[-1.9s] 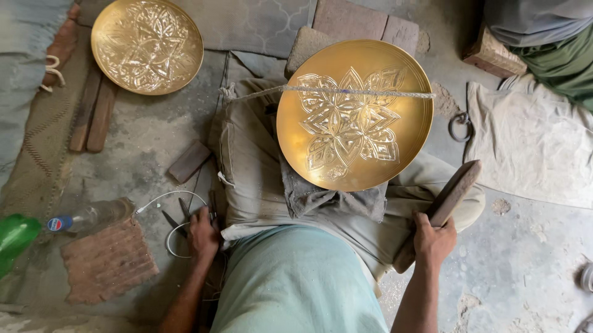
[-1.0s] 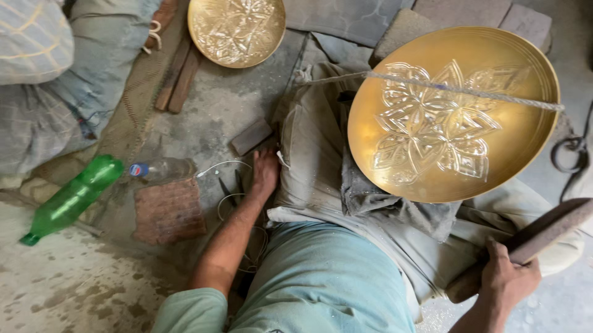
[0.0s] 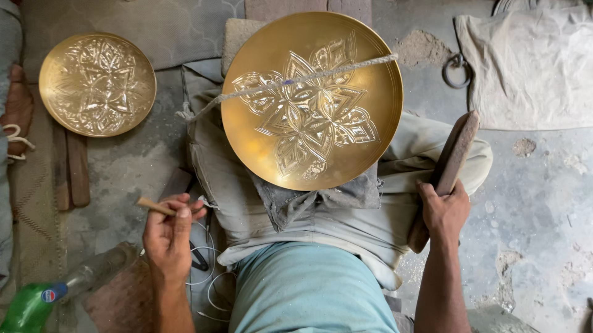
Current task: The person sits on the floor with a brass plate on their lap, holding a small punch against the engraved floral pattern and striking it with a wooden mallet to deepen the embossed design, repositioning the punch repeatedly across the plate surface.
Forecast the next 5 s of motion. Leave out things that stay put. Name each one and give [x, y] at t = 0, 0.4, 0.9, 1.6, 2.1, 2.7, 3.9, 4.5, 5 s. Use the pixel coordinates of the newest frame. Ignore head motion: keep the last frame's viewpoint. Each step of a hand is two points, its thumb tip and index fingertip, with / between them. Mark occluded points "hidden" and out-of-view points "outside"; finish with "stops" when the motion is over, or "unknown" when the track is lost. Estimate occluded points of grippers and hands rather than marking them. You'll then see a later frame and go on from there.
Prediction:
wooden mallet stick: [446, 179] [450, 191] [501, 140] [418, 132] [422, 135] [456, 130] [465, 200] [410, 218] [423, 199]
small punch with tan handle: [162, 209] [274, 162] [326, 148] [326, 161] [329, 160] [338, 158] [352, 177] [347, 181] [331, 173]
left hand: [185, 207]/[183, 202] [295, 172]/[280, 168] [339, 164]/[329, 137] [336, 165]/[326, 154] [337, 167]/[327, 155] [341, 175]/[338, 152] [338, 182]/[356, 171] [328, 182]/[349, 179] [322, 180]/[336, 166]
right hand: [421, 180]/[438, 182] [425, 198]/[441, 196] [461, 188]/[487, 167] [449, 137]/[425, 97] [451, 141]/[437, 108] [440, 154]/[457, 113] [422, 225]/[446, 205] [412, 233]/[424, 206] [429, 218]/[424, 177]

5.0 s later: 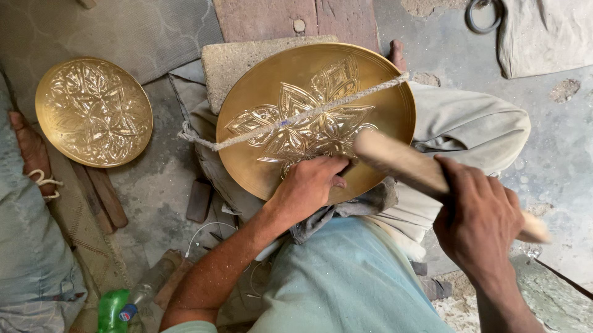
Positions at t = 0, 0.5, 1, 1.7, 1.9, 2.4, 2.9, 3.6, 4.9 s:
wooden mallet stick: [445, 183] [451, 182] [449, 198] [426, 214] [457, 201] [444, 215] [410, 218] [424, 127] hidden
small punch with tan handle: [345, 168] [338, 164] [340, 172] [346, 180] [348, 183] [351, 192] [346, 201] [181, 162] [304, 158]
left hand: [337, 176]/[349, 161] [337, 178]/[333, 166] [329, 179]/[338, 170] [331, 183]/[351, 173] [332, 190]/[350, 179] [334, 200]/[351, 188] [330, 203]/[353, 194] [199, 162]/[179, 144] [327, 157]/[321, 135]
right hand: [452, 200]/[445, 161] [450, 186]/[439, 151] [450, 204]/[448, 168] [433, 225]/[442, 197] [434, 233]/[446, 207] [425, 236]/[438, 209] [417, 233]/[438, 210] [395, 158]/[425, 147] [369, 130]/[362, 124]

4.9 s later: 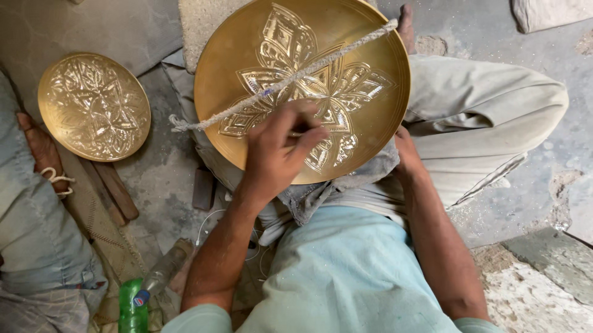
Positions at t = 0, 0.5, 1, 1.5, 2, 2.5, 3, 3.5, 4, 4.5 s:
wooden mallet stick: hidden [538, 113] [451, 119] [550, 112] [495, 106] [479, 98] [457, 96] [450, 97] [456, 83] [515, 69]
small punch with tan handle: [298, 135] [361, 117] [355, 119] [350, 114] [356, 114] [349, 115] [343, 124] stops
left hand: [323, 132]/[314, 109] [357, 130]/[367, 105] [346, 128]/[364, 110] [342, 124]/[356, 104] [353, 124]/[359, 106] [346, 125]/[352, 105] [350, 127]/[344, 115] [354, 129]/[343, 117] [352, 131]/[342, 123] [352, 134]/[343, 123]
right hand: [369, 102]/[362, 97] [457, 144]/[496, 129] [460, 135]/[465, 116] [487, 134]/[519, 109] [494, 114]/[499, 88] [488, 103]/[490, 75] [479, 96]/[477, 56] [484, 96]/[472, 69] [482, 97]/[458, 63] [492, 102]/[474, 78]

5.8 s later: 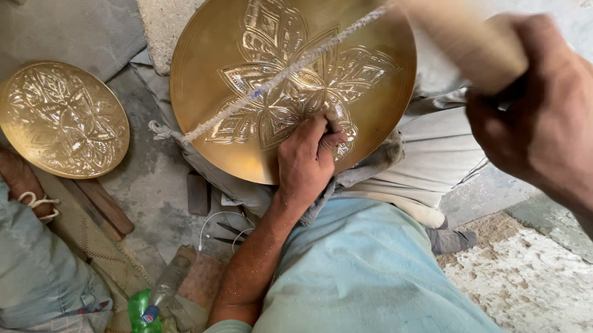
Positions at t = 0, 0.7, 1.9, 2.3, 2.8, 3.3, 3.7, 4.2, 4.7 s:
wooden mallet stick: [486, 56] [459, 94] [455, 129] [480, 103] [467, 118] [458, 153] [506, 141] [541, 104] [485, 100]
small punch with tan handle: [333, 123] [333, 123] [335, 134] [334, 134] [339, 136] [342, 148] [325, 123] [358, 128] [352, 129]
left hand: [343, 130]/[334, 123] [339, 134]/[333, 124] [340, 143]/[334, 132] [337, 143]/[334, 130] [345, 149]/[339, 130] [343, 157]/[346, 140] [339, 141]/[333, 122] [358, 145]/[361, 119] [349, 139]/[351, 119]
right hand: [481, 76]/[472, 27] [486, 100]/[470, 70] [474, 133]/[473, 114] [476, 134]/[485, 89] [474, 139]/[483, 94] [468, 165]/[469, 122] [497, 168]/[508, 127] [505, 156]/[517, 135] [484, 132]/[505, 96]

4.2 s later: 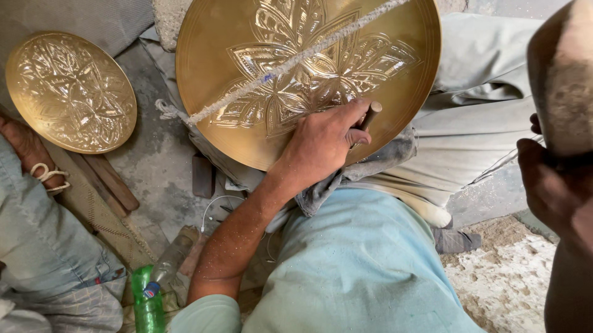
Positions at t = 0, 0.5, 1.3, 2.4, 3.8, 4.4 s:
wooden mallet stick: [565, 102] [504, 94] [484, 135] [512, 139] [521, 89] [511, 83]
small punch with tan handle: [368, 117] [361, 118] [362, 128] [374, 139] hidden hidden
left hand: [367, 135]/[371, 108] [358, 129]/[361, 107] [361, 137]/[367, 118] [356, 146]/[374, 135] [243, 172]/[225, 165] [224, 165]/[216, 161]
right hand: [520, 155]/[535, 134] [501, 128]/[527, 92] [502, 147]/[507, 106] [466, 168]/[495, 133] [483, 84]/[500, 75] [474, 81]/[491, 71]

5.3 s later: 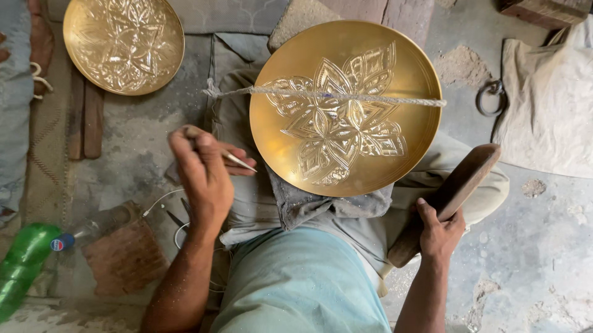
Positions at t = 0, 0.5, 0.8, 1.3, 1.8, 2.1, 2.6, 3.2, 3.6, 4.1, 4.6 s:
wooden mallet stick: [445, 203] [462, 211] [504, 200] [425, 144] [426, 149] [472, 172] [490, 161] [439, 138] [444, 149] [453, 143] [463, 139]
small pointed punch with tan handle: [221, 151] [305, 143] [308, 150] [312, 157] [343, 153] [364, 151] [340, 149] [341, 155] [343, 158] [345, 154] [346, 153]
left hand: [207, 137]/[209, 135] [322, 152]/[313, 140] [324, 159]/[311, 147] [330, 164]/[316, 159] [343, 164]/[337, 153] [352, 160]/[367, 145] [347, 164]/[343, 138] [348, 164]/[340, 148] stops
right hand: [423, 198]/[432, 198] [437, 209]/[447, 203] [457, 215]/[488, 203] [462, 154]/[452, 103] [467, 156]/[438, 110] [500, 193]/[502, 147] [497, 186]/[496, 152] [483, 148]/[452, 109] [478, 161]/[457, 126] [478, 160]/[469, 124] [469, 162]/[452, 137]

